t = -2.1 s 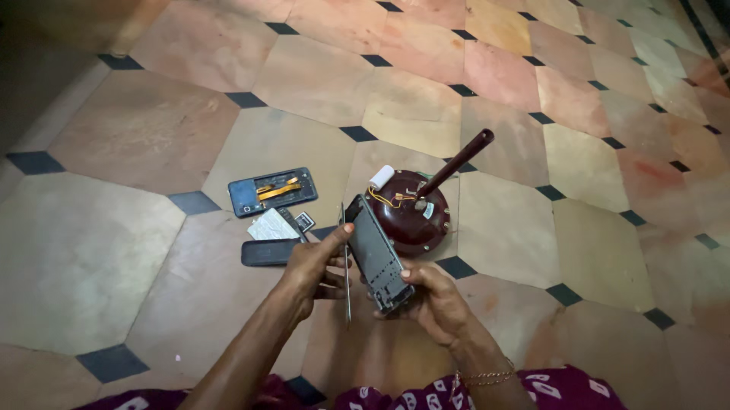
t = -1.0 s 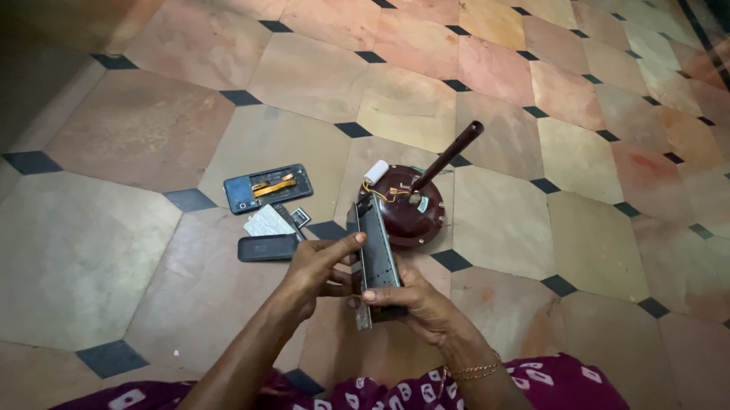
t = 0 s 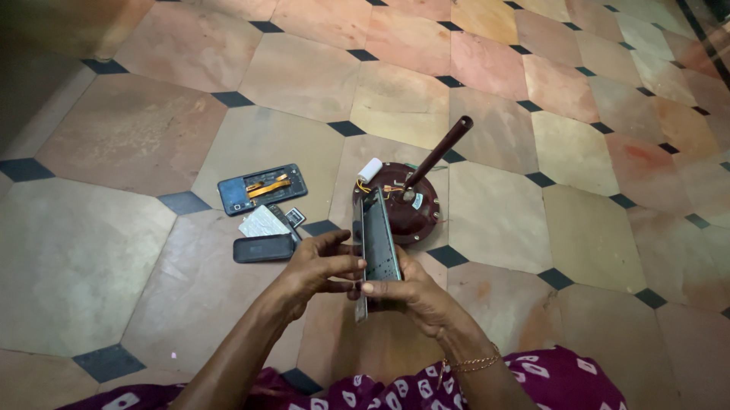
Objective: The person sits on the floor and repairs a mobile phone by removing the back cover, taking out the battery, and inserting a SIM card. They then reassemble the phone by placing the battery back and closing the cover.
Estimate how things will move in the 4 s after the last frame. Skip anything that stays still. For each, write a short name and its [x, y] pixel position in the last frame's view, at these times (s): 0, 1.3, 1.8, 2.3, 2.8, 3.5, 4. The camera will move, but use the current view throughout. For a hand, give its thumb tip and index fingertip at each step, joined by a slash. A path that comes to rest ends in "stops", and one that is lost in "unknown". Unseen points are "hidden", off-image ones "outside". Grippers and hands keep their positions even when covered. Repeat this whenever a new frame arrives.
smartphone with loose black screen: [376, 251] [385, 238] [380, 224] [396, 232] [402, 235] [384, 246] [365, 241]
left hand: [359, 261]/[346, 236] [356, 272]/[352, 220] [329, 262]/[338, 191] [332, 272]/[344, 190] [387, 296]/[354, 190] [397, 290]/[352, 206] [375, 254]/[373, 247]
right hand: [367, 287]/[363, 248] [385, 283]/[384, 236] [389, 285]/[405, 212] [419, 288]/[396, 253] [413, 298]/[391, 267] [400, 269]/[375, 251] [382, 271]/[383, 232]

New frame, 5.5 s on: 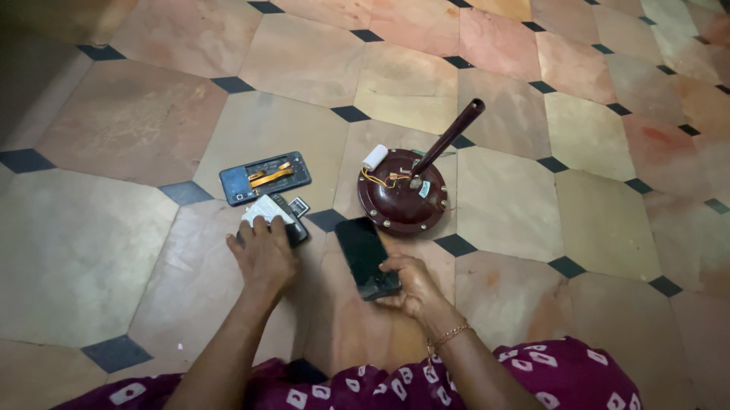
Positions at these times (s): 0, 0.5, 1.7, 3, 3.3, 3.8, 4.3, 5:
smartphone with loose black screen: [367, 257] [368, 254] [374, 275] stops
grey feature phone: [290, 221] [290, 221] [290, 221] [311, 224] [349, 224] [368, 216] [368, 228] [370, 231]
black phone back cover: [285, 237] [291, 245] [360, 260] [360, 250] [346, 255] [335, 262] stops
flat white battery: [263, 212] [263, 212] [255, 217] [252, 229] stops
orange SIM card adapter frame: hidden hidden hidden hidden [351, 217] [374, 210] [373, 224] [373, 223]
left hand: [287, 246]/[276, 221] [278, 243]/[277, 234] [286, 241]/[278, 228] [300, 215]/[306, 201] [314, 215]/[327, 196] [343, 238]/[346, 179] [359, 243]/[372, 196] [365, 242]/[376, 200]
right hand: [384, 266]/[384, 259] [382, 264]/[387, 251] [369, 273]/[369, 241] [368, 269]/[373, 235] [360, 264]/[369, 233] [389, 226]/[382, 214] [388, 226]/[384, 220] [387, 226]/[386, 226]

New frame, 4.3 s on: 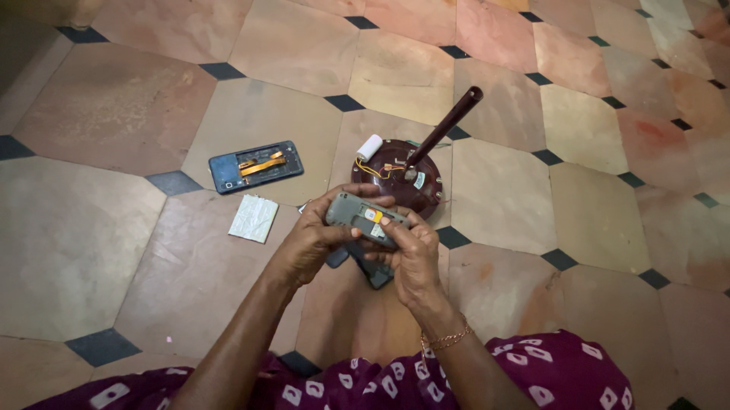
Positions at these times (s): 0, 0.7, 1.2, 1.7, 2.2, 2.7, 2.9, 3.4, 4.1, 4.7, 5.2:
grey feature phone: [367, 220] [370, 223] [295, 209] [284, 201] [301, 198] [317, 207] [327, 214] [341, 215] [352, 213] [358, 215] [375, 228]
black Samsung battery: [303, 208] [303, 208] hidden hidden hidden [373, 237] [392, 245] [419, 235] [399, 224] [386, 226] [367, 232]
orange SIM card adapter frame: [373, 215] [373, 215] [294, 203] [281, 197] [299, 192] [318, 203] [329, 210] [348, 210] [357, 205] [364, 207] hidden
left hand: [359, 234]/[372, 187] [365, 234]/[376, 191] [234, 156]/[279, 165] [224, 169]/[260, 166] [237, 163]/[286, 151] [261, 169]/[306, 160] [277, 174]/[318, 166] [295, 172]/[341, 158] [287, 172]/[350, 151] [293, 176]/[352, 160] [315, 182]/[379, 170]
right hand: [388, 218]/[383, 212] [387, 218]/[385, 218] [361, 227]/[353, 225] [325, 220]/[313, 197] [313, 216]/[309, 203] [397, 241]/[391, 207] [406, 256]/[408, 208] [415, 243]/[419, 229] [414, 248]/[412, 201] [404, 251]/[399, 210] [385, 267]/[387, 220]

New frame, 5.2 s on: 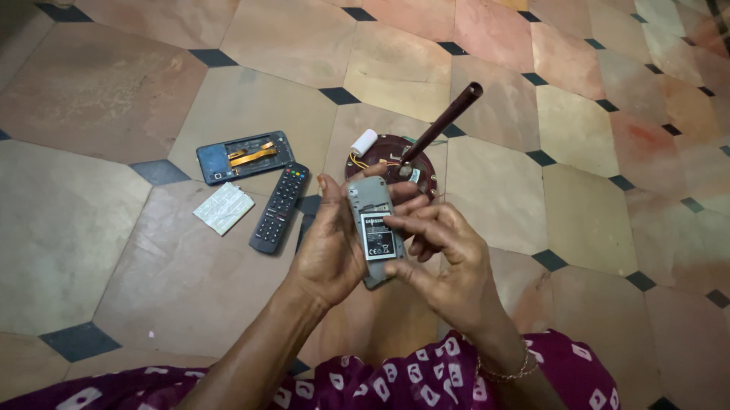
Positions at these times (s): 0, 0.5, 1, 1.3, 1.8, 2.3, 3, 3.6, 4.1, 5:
grey feature phone: [375, 227] [385, 224] [391, 227] [388, 231] [384, 232] [378, 228] [374, 220] [388, 231] stops
black Samsung battery: [379, 236] [391, 234] [395, 238] [392, 239] [388, 240] [386, 238] [446, 227] [424, 237] [422, 238] [417, 239]
orange SIM card adapter frame: hidden hidden hidden hidden hidden hidden [381, 218] [394, 229] [393, 229] [394, 238]
left hand: [315, 176]/[383, 167] [330, 180]/[401, 158] [355, 194]/[415, 168] [366, 195]/[405, 175] [366, 193]/[401, 175] [365, 191]/[388, 169] [322, 172]/[376, 149] [348, 185]/[396, 166] stops
right hand: [385, 269]/[389, 220] [389, 256]/[405, 217] [386, 260]/[416, 219] [383, 257]/[407, 218] [404, 246]/[409, 222] [385, 259]/[399, 223] [468, 233]/[449, 204] [395, 235]/[391, 231] stops

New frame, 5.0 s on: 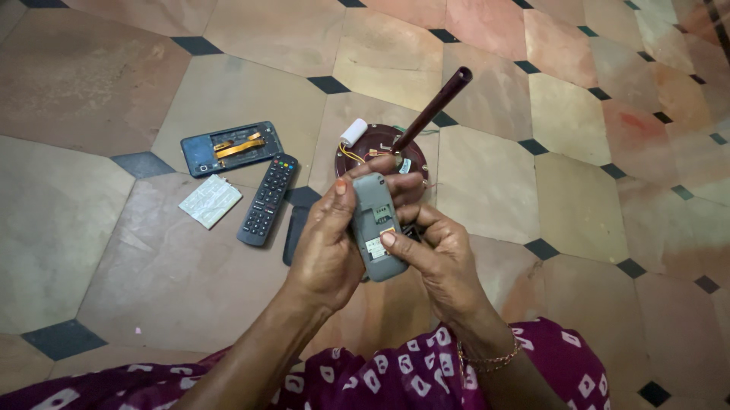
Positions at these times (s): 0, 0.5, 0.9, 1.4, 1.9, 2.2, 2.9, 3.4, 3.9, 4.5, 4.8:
grey feature phone: [379, 225] [378, 225] [375, 230] [375, 230] [374, 234] [371, 225] [366, 222] stops
black Samsung battery: [412, 233] [425, 225] [423, 232] [420, 240] [452, 220] [446, 226] [454, 226] [451, 228] [453, 228] [450, 226] [456, 222]
orange SIM card adapter frame: [388, 232] [389, 237] [385, 237] [410, 222] [432, 208] [412, 219] stops
left hand: [341, 177]/[388, 161] [335, 172]/[385, 159] [344, 178]/[388, 170] [346, 179]/[388, 173] [387, 204]/[390, 173] [415, 233]/[397, 179] [407, 223]/[394, 184] [413, 222]/[398, 181] [405, 217]/[387, 182] stops
right hand: [390, 235]/[387, 225] [403, 235]/[405, 196] [387, 247]/[383, 218] [392, 249]/[397, 231] [442, 214]/[442, 211] [424, 221]/[422, 220] [424, 224]/[422, 221] [420, 223]/[416, 221] [422, 227]/[420, 218] [423, 225]/[421, 220] [425, 218]/[423, 213]

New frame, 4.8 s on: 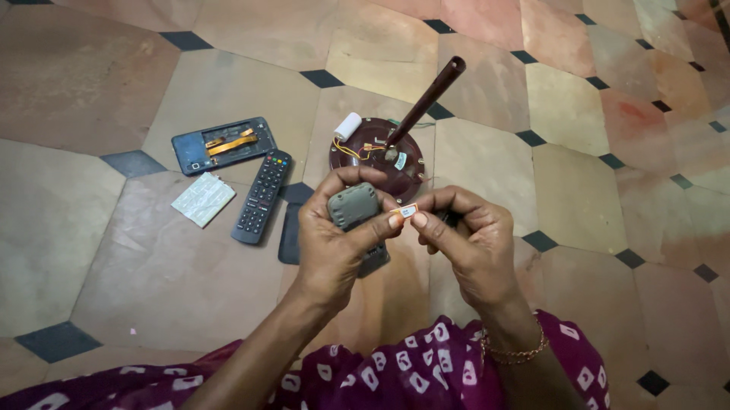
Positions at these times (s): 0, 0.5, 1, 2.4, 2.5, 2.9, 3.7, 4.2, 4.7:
grey feature phone: [357, 219] [356, 219] [351, 217] [289, 213] [288, 214] [292, 215] [300, 218] stops
black Samsung battery: [449, 218] hidden hidden [396, 320] stops
orange SIM card adapter frame: [405, 212] [398, 205] [393, 203] [316, 176] [315, 177] [320, 180] [329, 186] stops
left hand: [399, 215]/[380, 179] [398, 215]/[379, 179] [393, 211]/[375, 181] [306, 178]/[284, 166] [306, 176]/[282, 166] [311, 179]/[288, 166] [320, 186]/[298, 172] stops
right hand: [418, 214]/[416, 209] [412, 210]/[414, 190] [406, 212]/[406, 192] [370, 238]/[370, 229] [364, 239]/[363, 231] [361, 240]/[359, 226] [351, 247]/[357, 246] [360, 242]/[370, 239] [359, 244]/[362, 234]

